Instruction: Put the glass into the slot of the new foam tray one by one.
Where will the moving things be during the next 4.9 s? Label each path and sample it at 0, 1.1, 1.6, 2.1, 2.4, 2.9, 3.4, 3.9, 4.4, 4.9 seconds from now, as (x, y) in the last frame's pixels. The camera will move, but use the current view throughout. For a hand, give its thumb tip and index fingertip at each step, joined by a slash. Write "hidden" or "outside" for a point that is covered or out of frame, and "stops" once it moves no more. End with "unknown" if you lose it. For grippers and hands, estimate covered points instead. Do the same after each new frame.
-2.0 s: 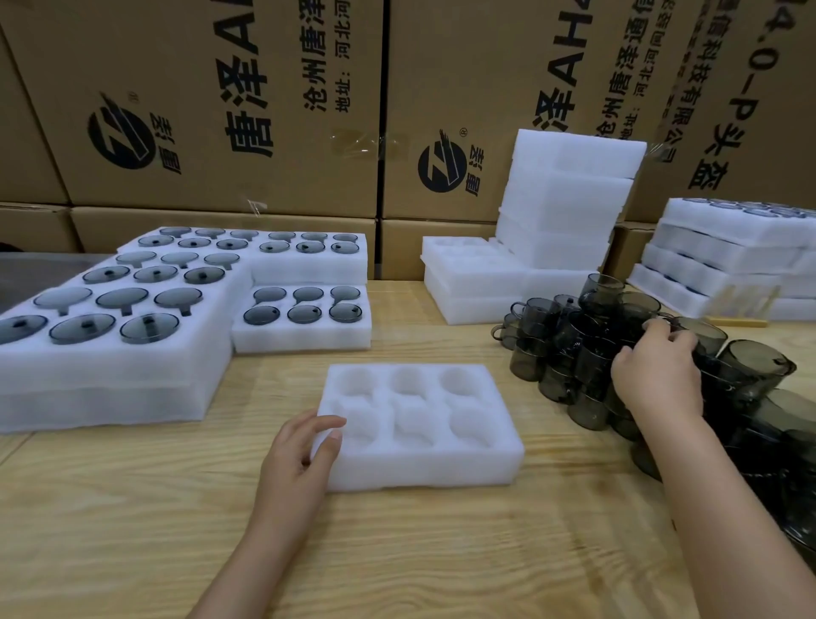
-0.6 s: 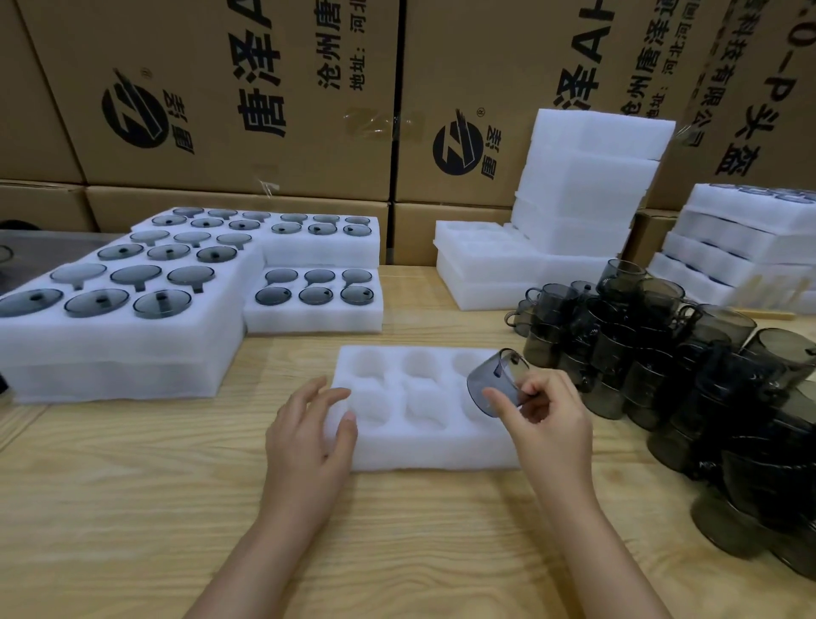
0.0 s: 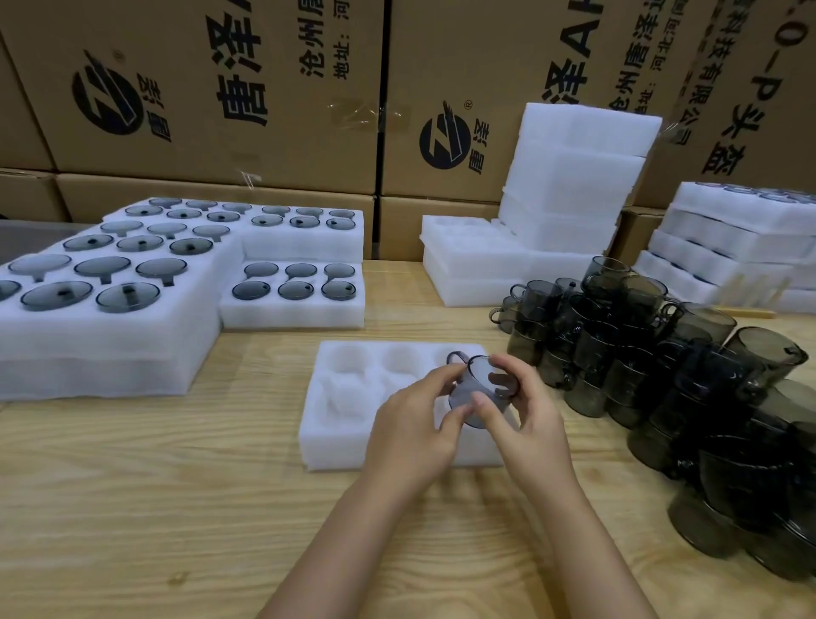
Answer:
smoky glass cup: (482, 391) (473, 404) (470, 402) stops
smoky glass cup: hidden hidden hidden hidden hidden (719, 376) (502, 353) (415, 380) (410, 386) (409, 389)
left hand: (465, 396)/(465, 354) (465, 454)/(454, 411) (464, 445)/(442, 418) (464, 446)/(454, 411) (461, 442)/(456, 414) (460, 440)/(455, 416) (455, 429)/(447, 357) (405, 400)/(391, 351) (385, 384)/(403, 361) (439, 404)/(406, 375)
right hand: (472, 396)/(486, 358) (464, 375)/(481, 407) (449, 360)/(452, 334) (477, 346)/(475, 334) (648, 362)/(678, 334) (695, 366)/(728, 358) (487, 356)/(502, 347) (402, 387)/(420, 340) (400, 385)/(399, 357) (409, 360)/(406, 334)

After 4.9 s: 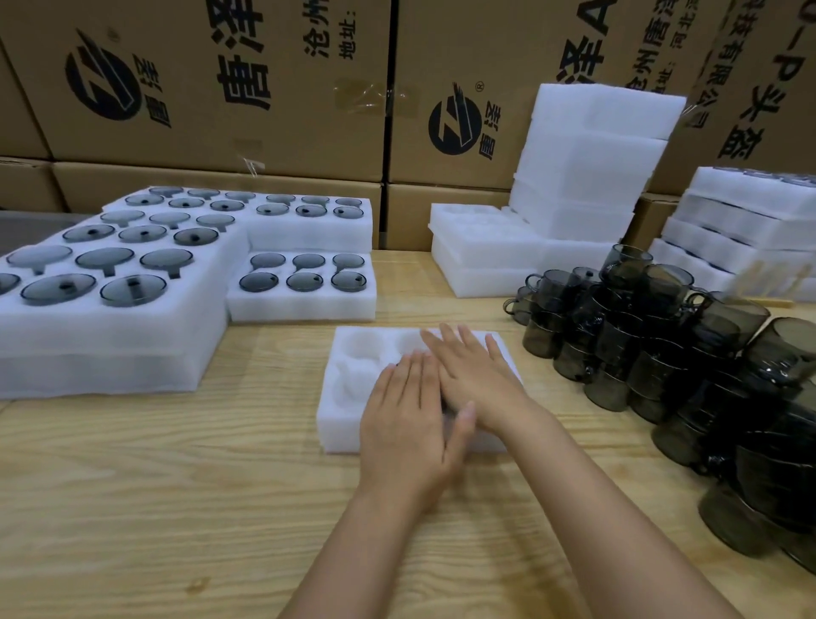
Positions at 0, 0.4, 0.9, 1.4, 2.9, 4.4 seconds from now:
smoky glass cup: hidden hidden (667, 373) (662, 372) (357, 373) hidden
left hand: (463, 400)/(425, 370) (467, 399)/(415, 381) (456, 409)/(431, 360) (441, 404)/(428, 360) (330, 358)/(346, 339) (378, 389)/(381, 373)
right hand: (427, 354)/(422, 327) (421, 361)/(419, 331) (531, 327)/(530, 308) (646, 373)/(653, 357) (345, 386)/(364, 373) (380, 436)/(378, 356)

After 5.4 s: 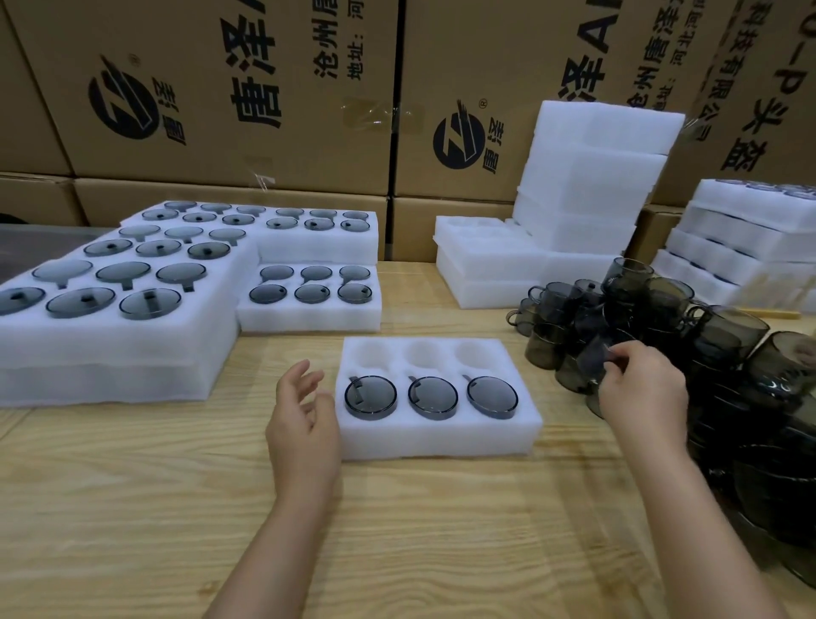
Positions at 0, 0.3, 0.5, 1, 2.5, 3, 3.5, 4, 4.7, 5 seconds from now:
smoky glass cup: (599, 359) (532, 367) (471, 379) (416, 406) (490, 368) (487, 381) stops
left hand: (319, 389)/(312, 359) (358, 398)/(361, 368) (441, 425)/(417, 369) (428, 432)/(411, 369) (341, 354)/(342, 336) (354, 396)/(355, 357) (351, 394)/(359, 359) stops
right hand: (617, 361)/(610, 351) (545, 386)/(540, 372) (481, 399)/(478, 391) (448, 446)/(442, 360) (470, 378)/(474, 337) (438, 336)/(427, 329) (438, 337)/(429, 351) (444, 333)/(436, 335) (589, 351)/(606, 333) (599, 336)/(592, 331)

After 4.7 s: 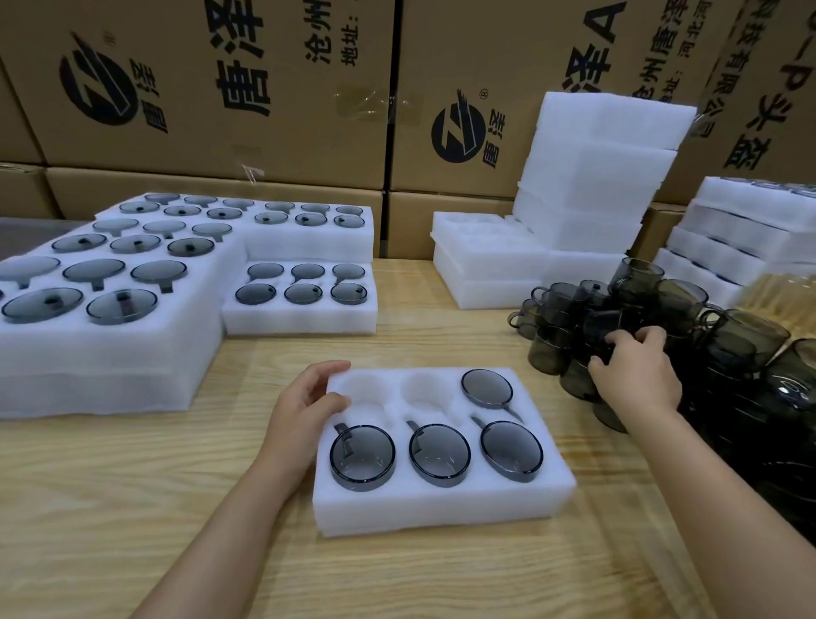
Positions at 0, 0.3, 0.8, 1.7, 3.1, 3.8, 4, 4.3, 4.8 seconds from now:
smoky glass cup: (603, 331) (602, 330) (600, 329) (425, 379) (426, 389) stops
smoky glass cup: (562, 304) (562, 304) (562, 304) (562, 304) (562, 304) (558, 289) (511, 275) (369, 343) (366, 375)
left hand: (345, 404)/(355, 366) (346, 403)/(355, 368) (346, 402)/(354, 367) (345, 404)/(355, 367) (345, 403)/(354, 367) (345, 403)/(353, 368) (344, 394)/(354, 366) (330, 362)/(351, 344) (359, 395)/(351, 366)
right hand: (597, 356)/(614, 336) (607, 341)/(599, 335) (615, 319)/(609, 313) (439, 383)/(430, 388) (472, 305)/(473, 295) (557, 283)/(555, 294) (516, 261)/(527, 257) (366, 308)/(380, 329) (353, 360)/(359, 323)

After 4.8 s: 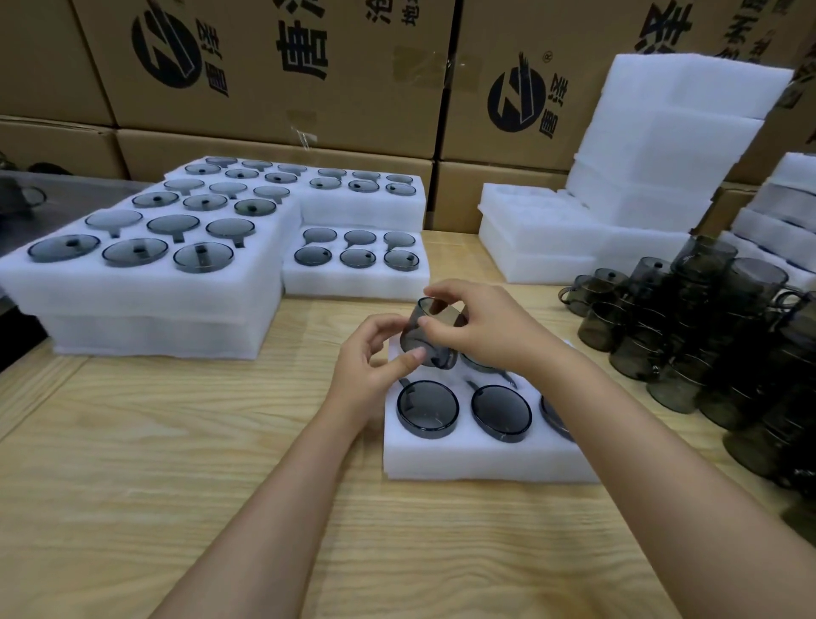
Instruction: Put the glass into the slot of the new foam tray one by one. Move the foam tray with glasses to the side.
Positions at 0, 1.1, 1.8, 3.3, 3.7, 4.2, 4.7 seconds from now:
white foam tray: (500, 402) (500, 402) (488, 400) (373, 229) (365, 227) stops
smoky glass cup: (566, 416) (566, 416) (558, 405) (415, 222) (407, 221) stops
smoky glass cup: (501, 412) (501, 412) (492, 408) (368, 219) (361, 217) stops
smoky glass cup: (427, 408) (427, 408) (420, 411) (322, 217) (315, 213) stops
smoky glass cup: (545, 356) (545, 356) (531, 350) (414, 205) stops
smoky glass cup: (485, 356) (485, 356) (472, 349) (371, 202) stops
smoky glass cup: (432, 333) hidden (412, 350) (330, 198) stops
left hand: (421, 353)/(413, 326) (393, 314)/(394, 305) (441, 391)/(407, 303) (320, 236)/(324, 217) (317, 241)/(322, 214) (391, 339)/(386, 318) (398, 336)/(392, 316)
right hand: (417, 319)/(420, 286) (385, 318)/(391, 292) (577, 380)/(583, 361) (417, 248)/(446, 219) (407, 247)/(440, 216) (445, 298)/(457, 269) (520, 236)/(537, 226)

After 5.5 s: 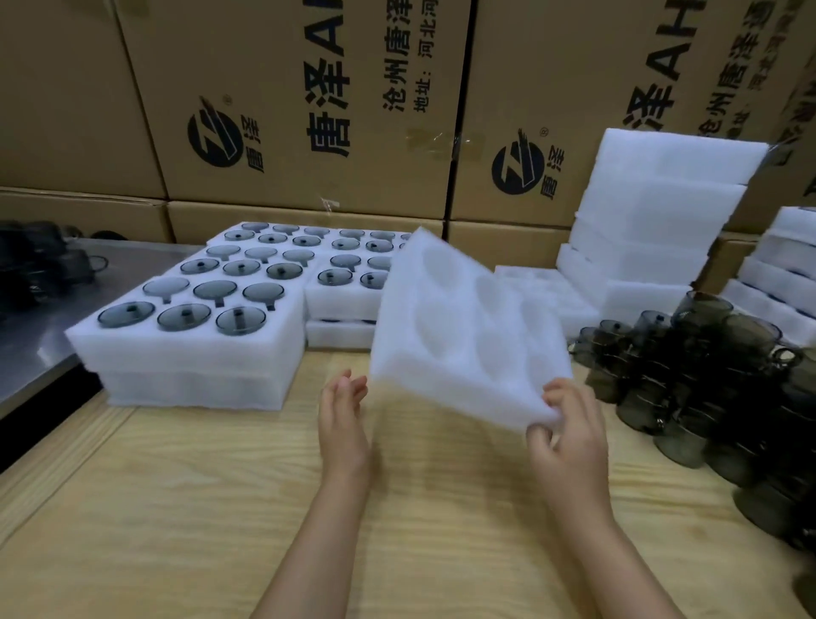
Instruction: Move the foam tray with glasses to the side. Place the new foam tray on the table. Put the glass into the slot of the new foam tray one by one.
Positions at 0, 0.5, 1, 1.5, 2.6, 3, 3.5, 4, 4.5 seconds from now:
white foam tray: (469, 332) (449, 425) (458, 424) (463, 437) (468, 443) stops
smoky glass cup: (641, 405) (641, 405) (641, 405) (613, 413) (518, 386) (513, 391) stops
left hand: (341, 379)/(355, 370) (391, 437)/(374, 376) (368, 409)/(353, 369) (377, 450)/(374, 373) (381, 457)/(385, 382) (381, 455)/(387, 381) (379, 457)/(388, 383) stops
right hand: (544, 427)/(538, 403) (544, 488)/(513, 445) (617, 426)/(644, 387) (612, 417)/(618, 396) (510, 384)/(522, 354) (494, 396)/(511, 364) (474, 363)/(474, 345) (502, 339)/(497, 355) (601, 387)/(602, 375)

